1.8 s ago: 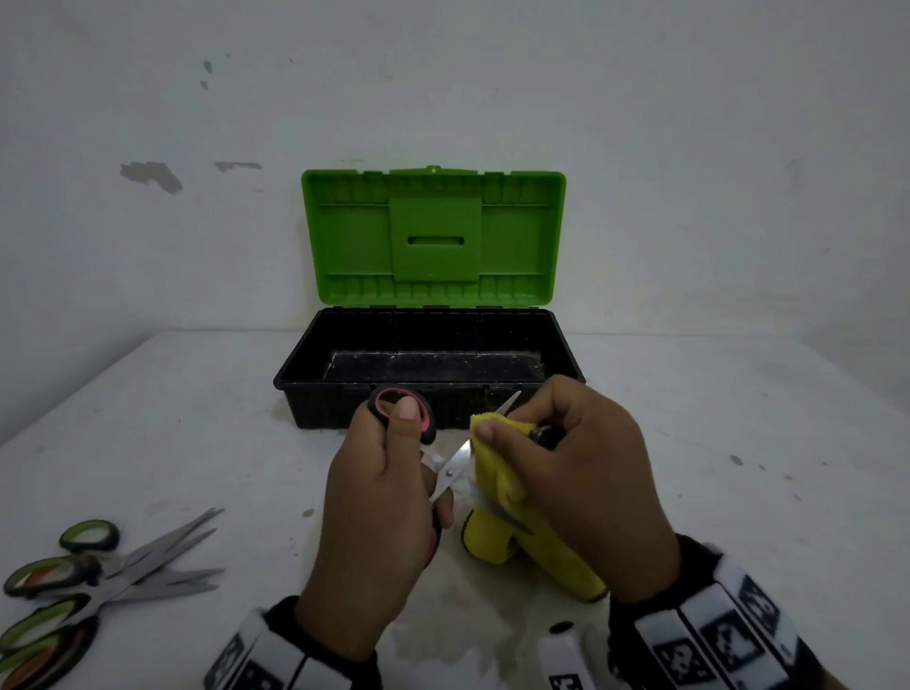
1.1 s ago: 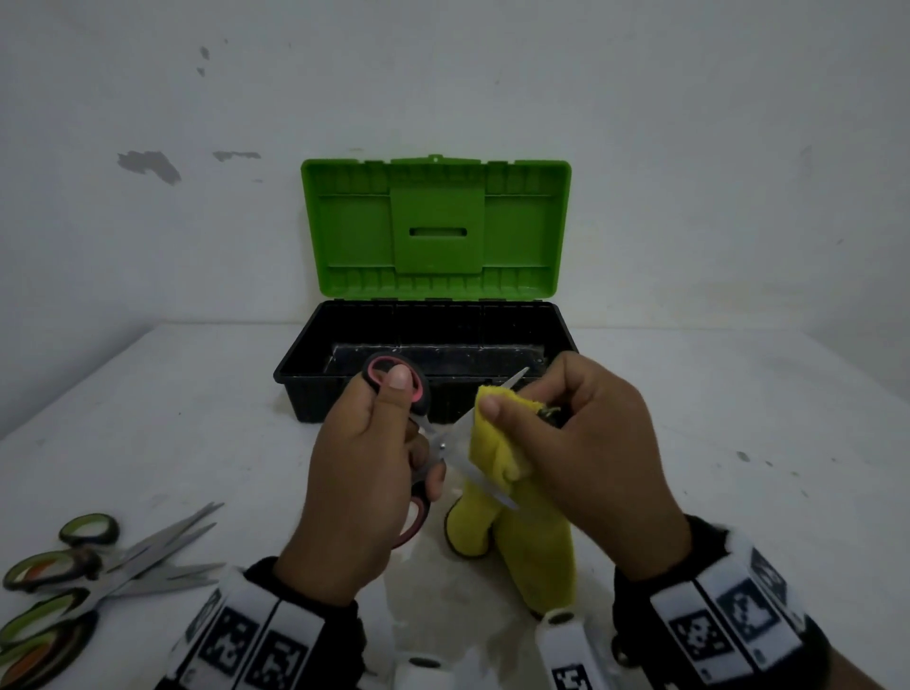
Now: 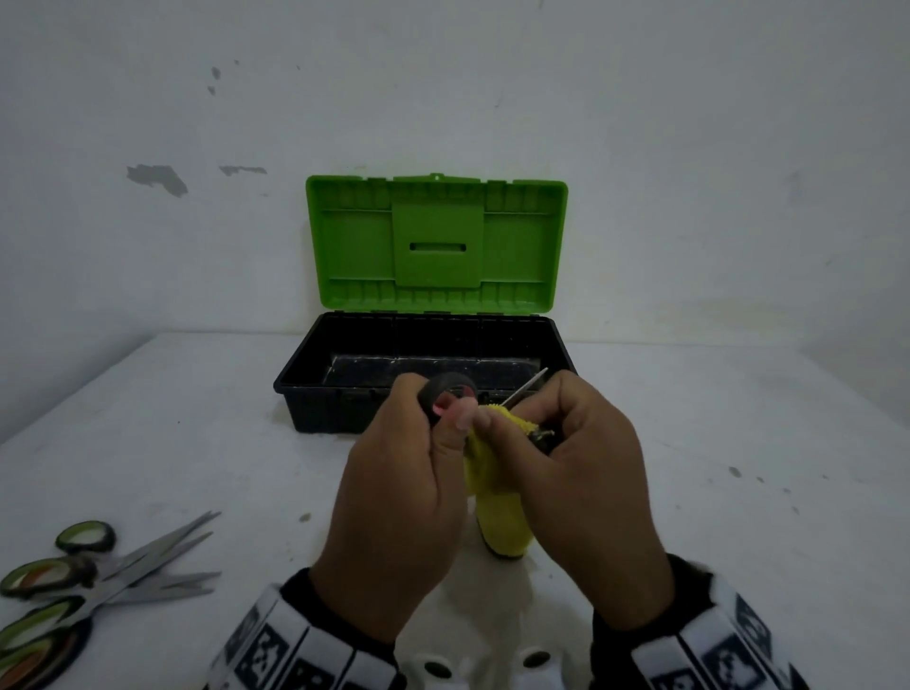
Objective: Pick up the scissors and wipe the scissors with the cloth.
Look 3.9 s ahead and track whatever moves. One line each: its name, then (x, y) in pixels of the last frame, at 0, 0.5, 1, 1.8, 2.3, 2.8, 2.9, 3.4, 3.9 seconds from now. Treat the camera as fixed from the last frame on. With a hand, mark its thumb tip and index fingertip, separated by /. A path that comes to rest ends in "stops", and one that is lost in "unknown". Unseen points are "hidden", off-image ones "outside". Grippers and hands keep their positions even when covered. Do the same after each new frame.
red and black handled scissors: (466, 420) (477, 434) (446, 448) (456, 442) (459, 493) (443, 500) (446, 506) (454, 499) (441, 497)
yellow cloth: (499, 481) (522, 481) (511, 493) (500, 518) (565, 462) (478, 488) (480, 494) (479, 542) (529, 519)
left hand: (467, 403)/(462, 422) (480, 428)/(467, 435) (426, 389)/(434, 411) (441, 390)/(449, 406) (438, 405)/(450, 448) (432, 415)/(436, 460) (440, 420)/(446, 461) (457, 435)/(456, 456) (420, 410)/(433, 446)
right hand: (477, 415)/(513, 439) (531, 370)/(564, 400) (488, 420)/(517, 431) (468, 428)/(497, 445) (577, 358)/(600, 380) (501, 428)/(507, 454) (493, 458)/(498, 452) (455, 518)/(461, 516) (542, 480)/(532, 485)

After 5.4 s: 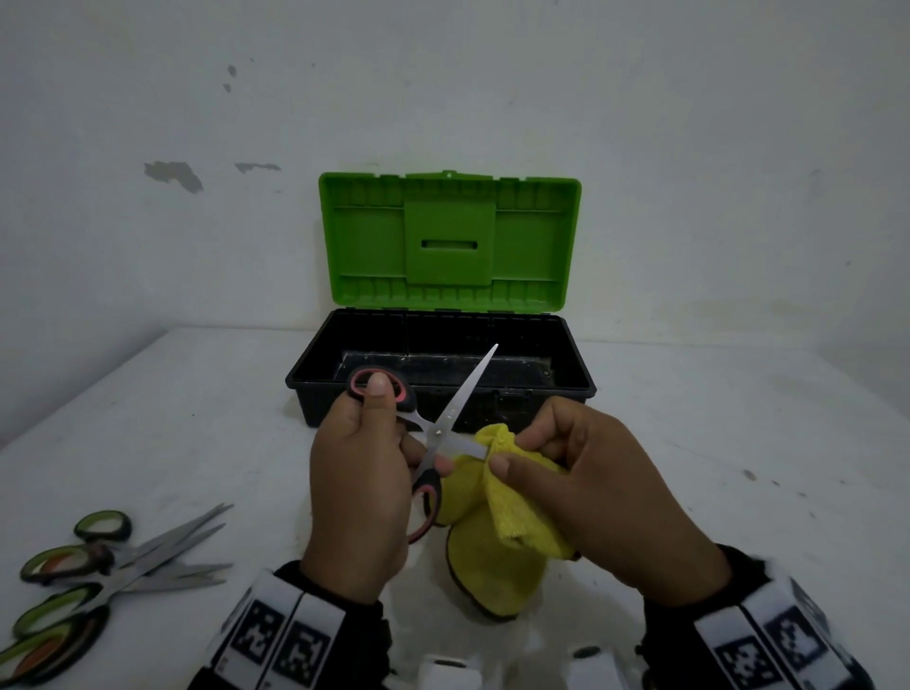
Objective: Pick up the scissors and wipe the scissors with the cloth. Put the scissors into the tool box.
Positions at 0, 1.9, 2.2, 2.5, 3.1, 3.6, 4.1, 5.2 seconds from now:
red and black handled scissors: (437, 432) (464, 387) (453, 393) (450, 370) hidden hidden hidden hidden
yellow cloth: (500, 519) (552, 513) stops
left hand: (373, 375)/(401, 419) (437, 446)/(433, 428) (430, 453)/(424, 437) (343, 496)/(331, 483) unknown
right hand: (492, 460)/(524, 458) (476, 434)/(465, 458) (458, 443)/(443, 464) (461, 414)/(452, 428) unknown

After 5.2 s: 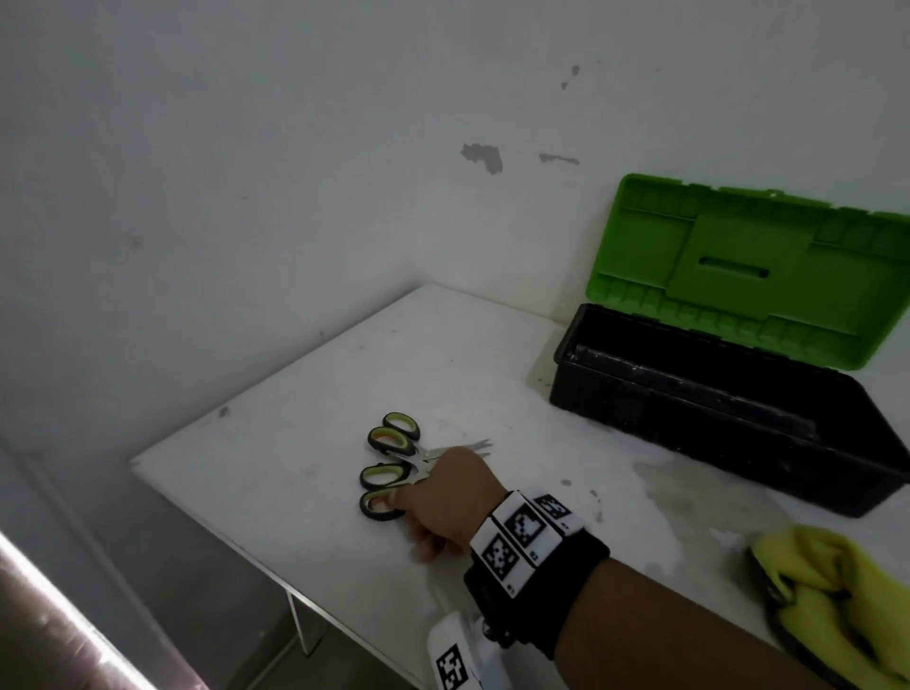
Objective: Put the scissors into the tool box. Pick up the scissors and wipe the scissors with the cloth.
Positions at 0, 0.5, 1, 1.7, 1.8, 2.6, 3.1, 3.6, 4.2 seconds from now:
green and black handled scissors: hidden hidden hidden (805, 474) (820, 463) (887, 374) (852, 371) (871, 385) (885, 385)
yellow cloth: (836, 605) (836, 605) (836, 605) (836, 605) (801, 618) outside (905, 513) (878, 505) (873, 498)

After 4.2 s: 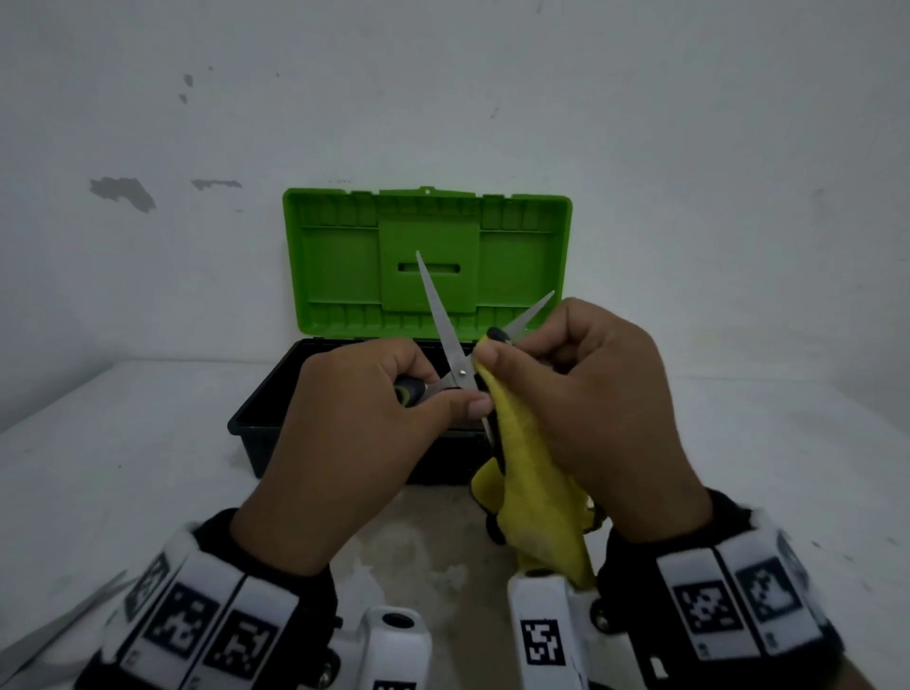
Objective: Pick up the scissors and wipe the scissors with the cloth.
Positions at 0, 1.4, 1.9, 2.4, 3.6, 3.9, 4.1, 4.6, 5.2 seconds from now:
green and black handled scissors: (462, 374) (459, 380) (467, 384) (458, 380) (457, 387) (465, 436) (472, 483) (466, 565) (483, 607)
yellow cloth: (535, 481) (524, 483) (547, 463) (556, 491) (537, 509) (554, 557) (572, 575) (580, 625) (606, 637)
left hand: (497, 400)/(441, 408) (488, 409)/(432, 412) (495, 413)/(438, 419) (488, 405)/(445, 418) (491, 410)/(426, 419) (510, 464)/(437, 475) (520, 516)/(437, 527) (523, 630)/(434, 616) (549, 689)/(441, 666)
right hand: (482, 343)/(523, 365) (490, 336)/(525, 357) (546, 311)/(572, 346) (485, 364)/(525, 371) (463, 371)/(507, 381) (489, 375)/(531, 403) (512, 398)/(558, 434) (523, 449)/(580, 487) (566, 440)/(621, 494)

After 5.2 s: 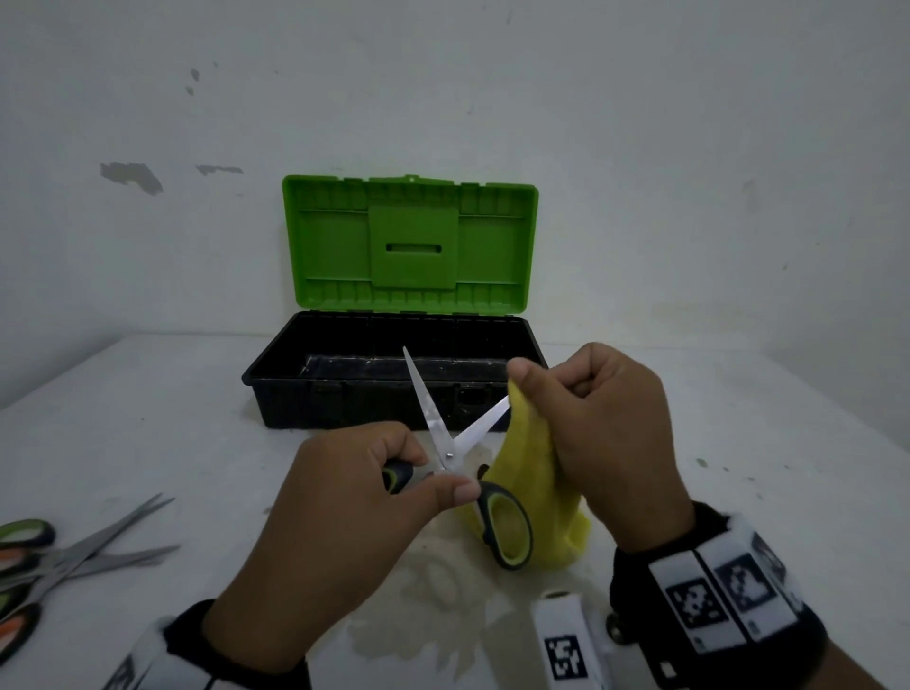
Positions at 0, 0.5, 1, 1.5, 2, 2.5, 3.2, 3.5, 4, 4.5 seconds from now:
green and black handled scissors: (449, 455) (409, 442) (399, 432) (437, 459) (439, 450) (439, 439) (434, 433) (430, 438) (434, 446) (431, 455)
yellow cloth: (533, 484) (554, 483) (553, 492) (507, 516) (490, 522) (480, 515) (480, 498) (476, 502) (493, 483) (505, 467)
left hand: (489, 493)/(422, 496) (410, 462)/(390, 451) (369, 431)/(363, 426) (363, 399)/(401, 423) (366, 378)/(420, 400) (364, 371)/(411, 397) (364, 363)/(407, 391) (363, 367)/(403, 400) (365, 369)/(404, 407) (366, 382)/(401, 422)
right hand: (513, 361)/(551, 399) (584, 378)/(576, 369) (592, 388)/(578, 383) (499, 442)/(492, 417) (460, 452)/(458, 436) (450, 419)/(472, 433) (459, 391)/(484, 413) (462, 392)/(484, 414) (488, 370)/(509, 397) (521, 346)/(538, 374)

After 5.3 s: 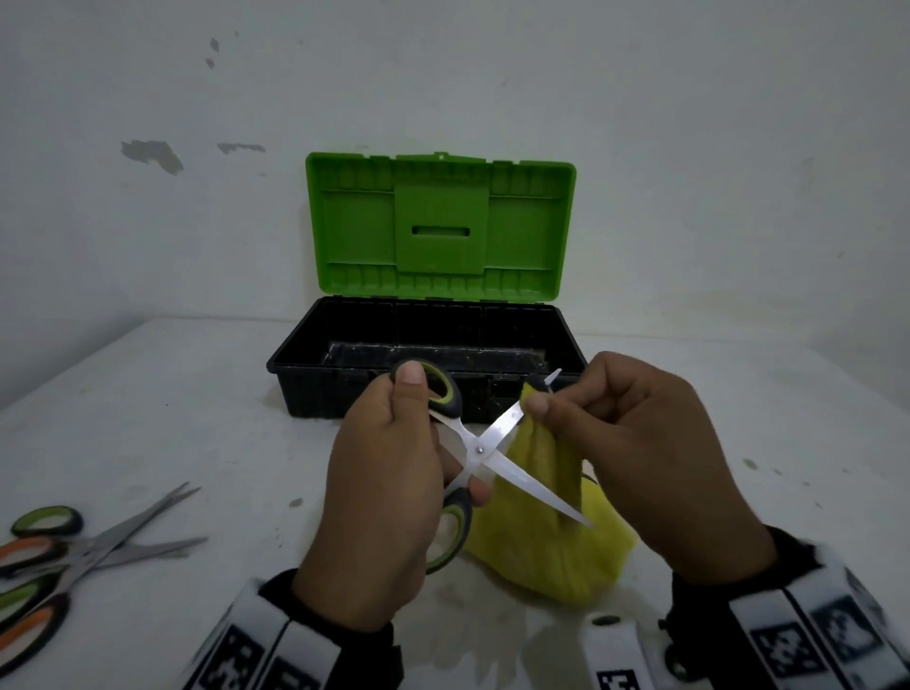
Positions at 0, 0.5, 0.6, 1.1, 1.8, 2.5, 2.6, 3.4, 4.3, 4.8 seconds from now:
green and black handled scissors: (479, 450) (482, 452) (486, 450) (472, 444) (456, 425) (482, 437) (479, 431) (491, 434) (516, 403) (517, 394)
yellow cloth: (547, 509) (545, 513) (548, 499) (542, 509) (550, 519) (536, 527) (553, 498) (525, 525) (551, 537) (558, 562)
left hand: (412, 362)/(435, 421) (414, 368)/(435, 428) (416, 365)/(437, 429) (400, 368)/(439, 406) (386, 339)/(426, 376) (444, 343)/(456, 392) (421, 340)/(438, 396) (476, 372)/(467, 409) (518, 416)/(503, 398) (497, 416)/(452, 378)
right hand: (530, 400)/(565, 424) (530, 403)/(562, 430) (548, 387)/(579, 417) (531, 404)/(557, 415) (571, 427)/(583, 426) (518, 393)/(528, 408) (567, 364)/(574, 379) (506, 394)/(520, 415) (532, 382)/(503, 454) (527, 410)/(545, 473)

